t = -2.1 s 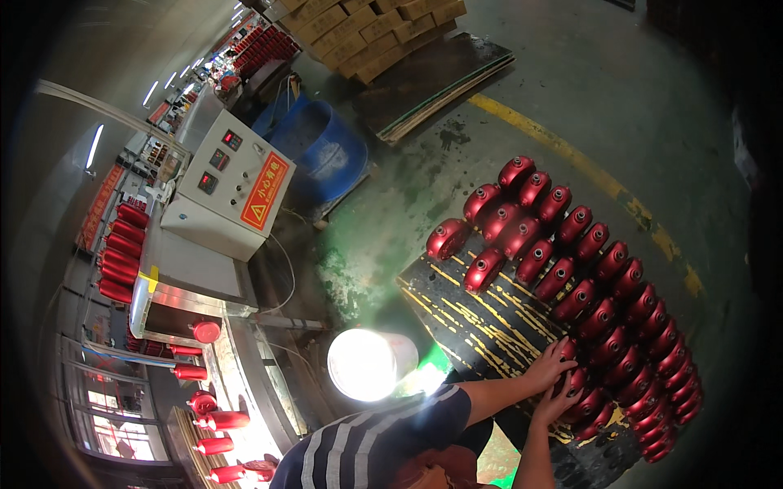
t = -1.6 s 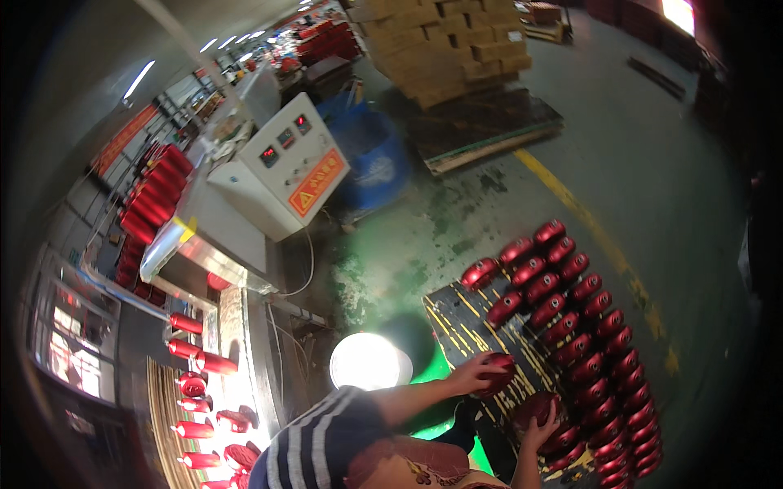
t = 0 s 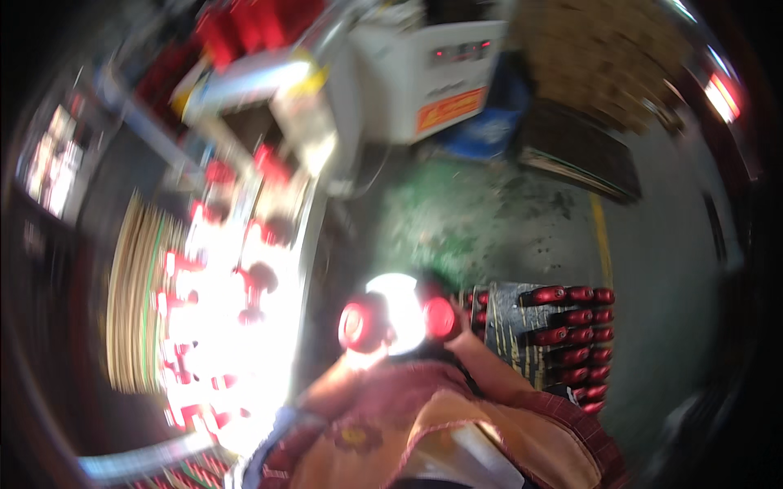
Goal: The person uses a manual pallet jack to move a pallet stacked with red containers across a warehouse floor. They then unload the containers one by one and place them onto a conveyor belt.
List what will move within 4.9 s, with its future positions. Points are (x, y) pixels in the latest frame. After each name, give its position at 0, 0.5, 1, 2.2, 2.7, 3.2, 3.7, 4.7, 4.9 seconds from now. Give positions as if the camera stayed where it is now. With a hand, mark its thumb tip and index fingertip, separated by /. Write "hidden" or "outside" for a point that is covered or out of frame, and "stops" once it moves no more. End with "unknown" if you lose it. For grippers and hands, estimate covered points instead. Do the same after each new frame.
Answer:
red round bottle: (363, 323) (306, 326) (188, 274) hidden hidden hidden hidden hidden hidden
red round bottle: (438, 315) (406, 281) (321, 252) (283, 192) (283, 192) hidden hidden hidden hidden
red round bottle: (548, 335) (548, 335) (548, 335) (548, 335) (548, 335) (548, 335) (532, 255) (420, 244) (388, 241)
red round bottle: (518, 363) (518, 363) (518, 363) (518, 363) (518, 363) (518, 363) (549, 306) (475, 274) (434, 245)
left hand: (361, 312)/(384, 308) (280, 312)/(292, 298) (190, 268)/(173, 265) (274, 258)/(273, 244) (276, 219)/(269, 206) (388, 251)/(388, 249) (502, 271)/(514, 259) (397, 251)/(399, 242) (376, 250)/(384, 245)
right hand: (452, 296)/(428, 299) (426, 256)/(406, 259) (347, 245)/(344, 225) (331, 216)/(319, 202) (433, 267)/(432, 252) (472, 308)/(476, 298) (528, 311)/(544, 308) (492, 278)/(485, 269) (448, 248)/(429, 246)

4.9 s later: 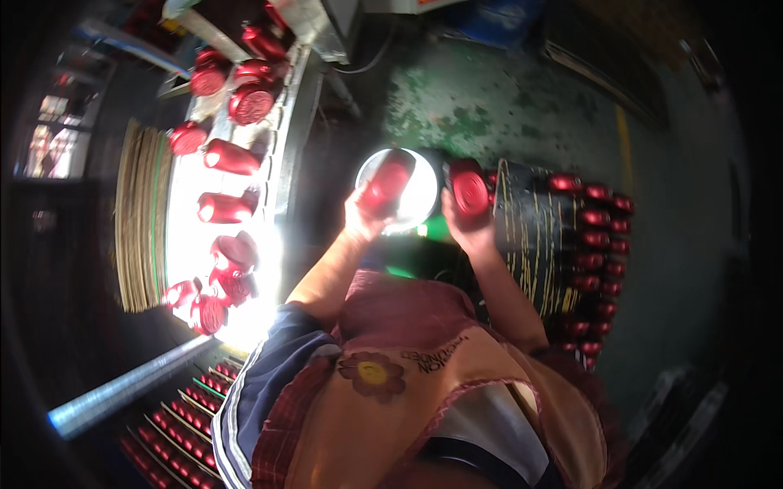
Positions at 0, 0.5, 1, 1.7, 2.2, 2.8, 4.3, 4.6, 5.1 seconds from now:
red round bottle: (385, 186) (348, 179) (213, 248) (174, 317) (181, 328) (208, 330) hidden hidden hidden
red round bottle: (469, 192) (413, 170) (413, 175) (158, 247) (161, 263) (150, 296) hidden hidden hidden
red round bottle: (556, 377) (556, 377) (556, 377) (556, 377) (556, 377) (556, 377) (556, 377) (556, 377) (560, 351)
red round bottle: (549, 391) (549, 391) (549, 391) (549, 391) (549, 391) (549, 391) (549, 391) (549, 391) (552, 367)
left hand: (374, 184)/(389, 174) (350, 179)/(374, 176) (205, 245)/(213, 219) (190, 307)/(174, 309) (200, 314)/(185, 311) (225, 300)/(213, 291) (405, 223)/(404, 222) (500, 321)/(509, 316) (519, 338)/(538, 343)
right hand: (489, 195)/(461, 185) (442, 172)/(408, 162) (438, 167)/(409, 169) (186, 232)/(170, 212) (185, 267)/(171, 271) (179, 274)/(166, 269) (487, 396)/(498, 390) (491, 402)/(506, 403) (513, 344)/(534, 346)

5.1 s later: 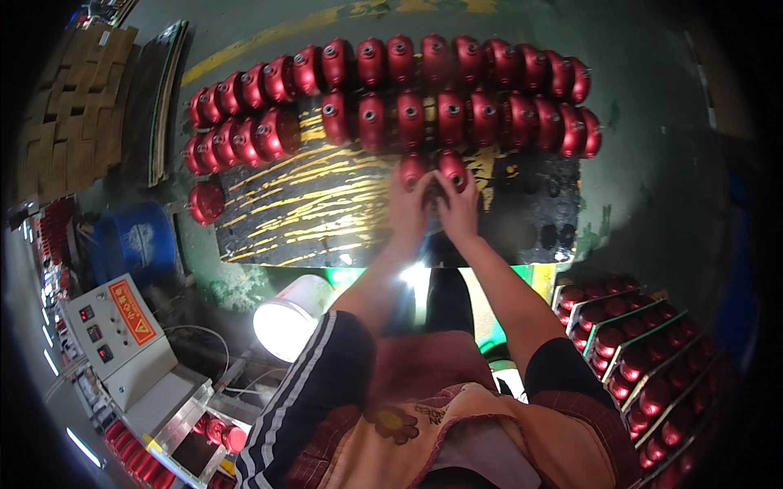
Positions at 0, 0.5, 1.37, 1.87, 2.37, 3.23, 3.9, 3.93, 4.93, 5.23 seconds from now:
red round bottle: (414, 171) (318, 322) (246, 431) (259, 430) (276, 455) (280, 467) (223, 452) (220, 451) hidden hidden
red round bottle: (451, 169) (442, 225) (243, 367) (234, 381) (244, 384) (262, 449) (217, 438) (217, 438) hidden hidden
red round bottle: (206, 202) (206, 202) (206, 202) (206, 202) (206, 202) (206, 202) (206, 202) (206, 202) (206, 202) (182, 212)
left hand: (427, 201)/(431, 173) (337, 317)/(309, 282) (248, 419)/(240, 404) (262, 415)/(253, 407) (285, 450)/(276, 436) (290, 454)/(282, 453) (237, 446)/(232, 447) (234, 441)/(229, 442) (190, 232)/(178, 219) (196, 220)/(185, 207)
right hand: (441, 202)/(440, 173) (461, 227)/(450, 188) (234, 354)/(242, 363) (221, 364)/(230, 381) (230, 379)/(238, 383) (274, 442)/(270, 451) (207, 354)/(193, 353) (208, 342)/(195, 339) (235, 199)/(226, 176) (243, 162)/(232, 141)

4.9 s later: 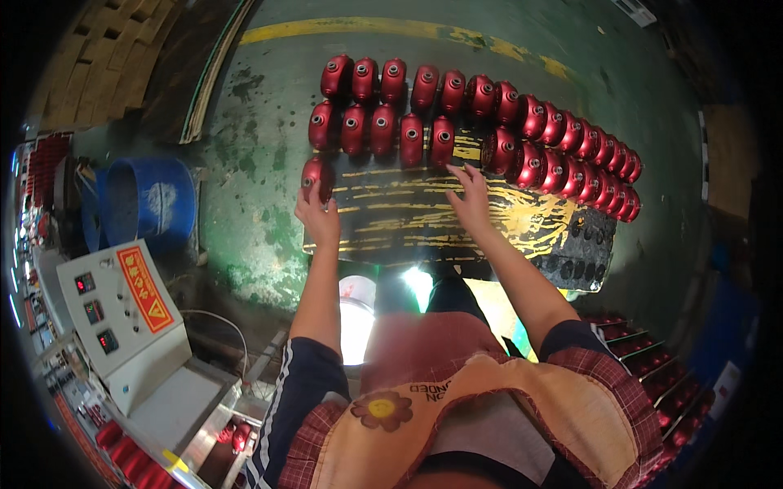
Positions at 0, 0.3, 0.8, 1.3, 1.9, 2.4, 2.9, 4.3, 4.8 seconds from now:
red round bottle: (317, 180) (313, 175) (321, 281) (318, 403) (333, 431) (320, 470) (280, 454) hidden hidden
red round bottle: (442, 141) (443, 133) (460, 216) (316, 347) (315, 374) (289, 472) (258, 453) hidden hidden
red round bottle: (527, 165) (527, 165) (527, 165) hidden hidden hidden hidden (480, 183) (419, 373)
red round bottle: (589, 183) (589, 183) hidden hidden hidden hidden hidden (562, 201) (531, 304)
left hand: (333, 205)/(321, 184) (329, 191)/(324, 171) (309, 291)/(291, 276) (311, 408)/(308, 383) (323, 436)/(317, 417) (333, 463)/(320, 464) (294, 457)/(285, 456) (478, 199)/(483, 180) (407, 372)/(381, 360)
right hand: (452, 192)/(454, 166) (433, 153)/(434, 128) (481, 215)/(472, 184) (314, 325)/(306, 339) (309, 362)/(303, 370) (297, 462)/(289, 467) (274, 438)/(267, 446) (542, 209)/(551, 192) (525, 289)/(524, 269)

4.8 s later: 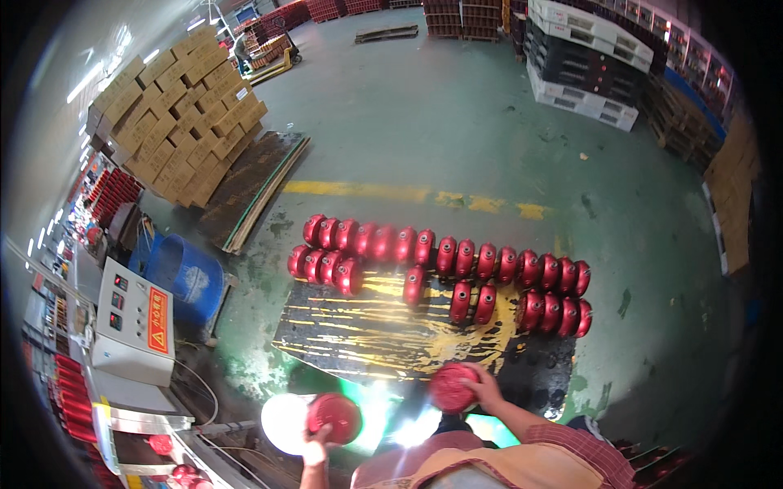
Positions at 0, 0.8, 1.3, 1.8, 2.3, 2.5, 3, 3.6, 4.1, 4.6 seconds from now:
red round bottle: (333, 418) (213, 470) (201, 465) outside (179, 478) (174, 471) hidden hidden hidden hidden
red round bottle: (454, 386) (262, 430) (238, 415) (193, 442) (192, 468) (178, 461) hidden hidden hidden hidden
red round bottle: (330, 269) (330, 269) (330, 269) (330, 269) (330, 269) (330, 269) (330, 269) (330, 269) (330, 275) (288, 341)
red round bottle: (349, 275) (349, 275) (349, 275) (349, 275) (349, 275) (349, 275) (349, 275) (349, 275) (323, 269) (324, 324)
left hand: (331, 427)/(315, 411) (245, 468)/(245, 455) (233, 464)/(228, 446) outside outside/(207, 483) (209, 488)/(202, 480) (218, 437)/(215, 430) (288, 315)/(287, 301) (334, 289)/(333, 272) (285, 346)/(277, 330)
right hand: (461, 383)/(463, 367) (261, 414)/(251, 419) (238, 405)/(231, 423) (188, 433)/(183, 427) (200, 478)/(195, 479) (192, 463)/(182, 465) (303, 379)/(299, 370) (352, 315)/(350, 300) (336, 294)/(336, 278) (355, 336)/(358, 315)

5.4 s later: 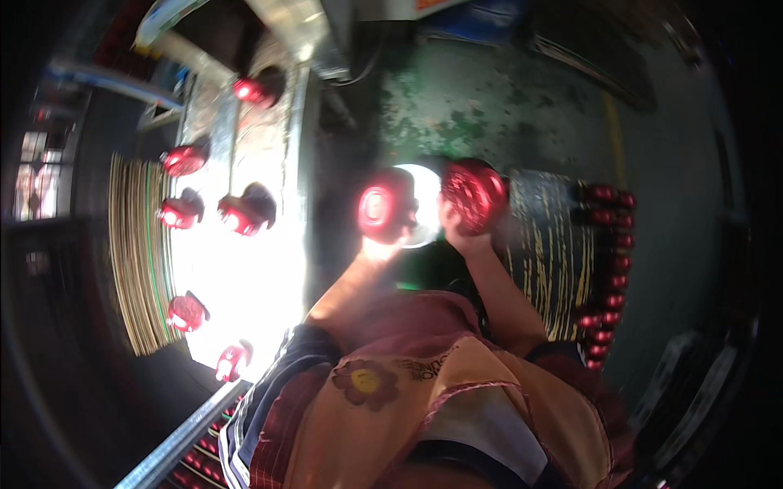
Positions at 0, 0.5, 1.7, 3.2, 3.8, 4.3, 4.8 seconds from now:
red round bottle: (385, 205) (317, 218) (191, 183) hidden hidden hidden hidden
red round bottle: (473, 196) (440, 158) (276, 79) hidden hidden hidden hidden
red round bottle: (575, 353) (575, 353) (575, 353) (575, 353) (575, 353) (571, 296) (562, 281)
red round bottle: (571, 371) (571, 371) (571, 371) (571, 371) (571, 371) (560, 312) (534, 318)
left hand: (383, 202)/(409, 193) (294, 211)/(307, 193) (195, 181)/(185, 175) (240, 155)/(237, 149) (516, 188)/(521, 189) (549, 300)/(564, 301) (532, 271)/(551, 264)
right hand: (486, 192)/(456, 182) (453, 146)/(429, 141) (289, 86)/(273, 74) (495, 167)/(501, 151) (515, 327)/(527, 324) (549, 304)/(563, 307) (532, 324)/(547, 325)

